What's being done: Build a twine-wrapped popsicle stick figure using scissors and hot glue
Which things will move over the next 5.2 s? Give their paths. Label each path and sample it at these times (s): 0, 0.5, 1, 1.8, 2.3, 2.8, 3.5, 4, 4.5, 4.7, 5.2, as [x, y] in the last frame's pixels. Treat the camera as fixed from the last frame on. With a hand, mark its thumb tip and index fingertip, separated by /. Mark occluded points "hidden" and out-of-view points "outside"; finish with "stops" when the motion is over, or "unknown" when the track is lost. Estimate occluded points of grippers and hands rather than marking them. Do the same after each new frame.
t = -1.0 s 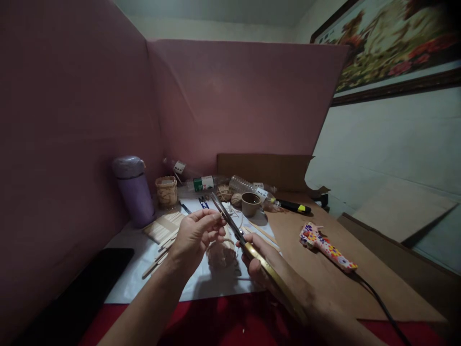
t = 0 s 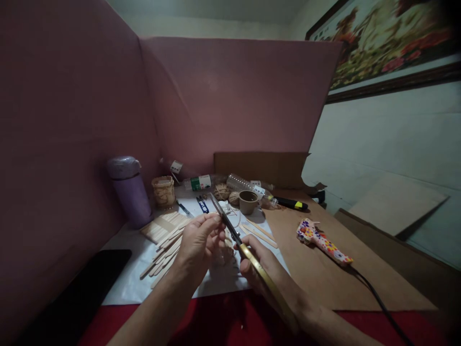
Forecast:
gold-handled scissors: [243, 248] [251, 239] [258, 236] [251, 231] stops
small wooden stick piece: [221, 218] [223, 219] [221, 216] [244, 235] [248, 238] [247, 240] [247, 239] [236, 224] [228, 218] [232, 219] [232, 219]
twine-wrapped popsicle stick cylinder: [223, 250] [223, 250] [223, 250] [223, 250] [223, 250] [223, 250] [223, 250] [223, 250] [222, 234] [226, 229] [232, 230]
left hand: [226, 216]/[220, 219] [226, 216]/[220, 218] [222, 213]/[217, 215] [247, 232]/[243, 240] [249, 233]/[243, 248] [247, 241]/[245, 257] [247, 238]/[243, 255] [204, 209]/[195, 206] [226, 224]/[213, 215] [233, 227]/[224, 217] [236, 230]/[233, 216]
right hand: [240, 259]/[240, 256] [236, 244]/[245, 241] [266, 245]/[264, 237] [244, 237]/[245, 243] [249, 236]/[253, 247] [252, 235]/[252, 248] [250, 235]/[252, 249] [237, 219]/[241, 226] [228, 217]/[229, 223] [232, 218]/[233, 224] [234, 221]/[236, 226]

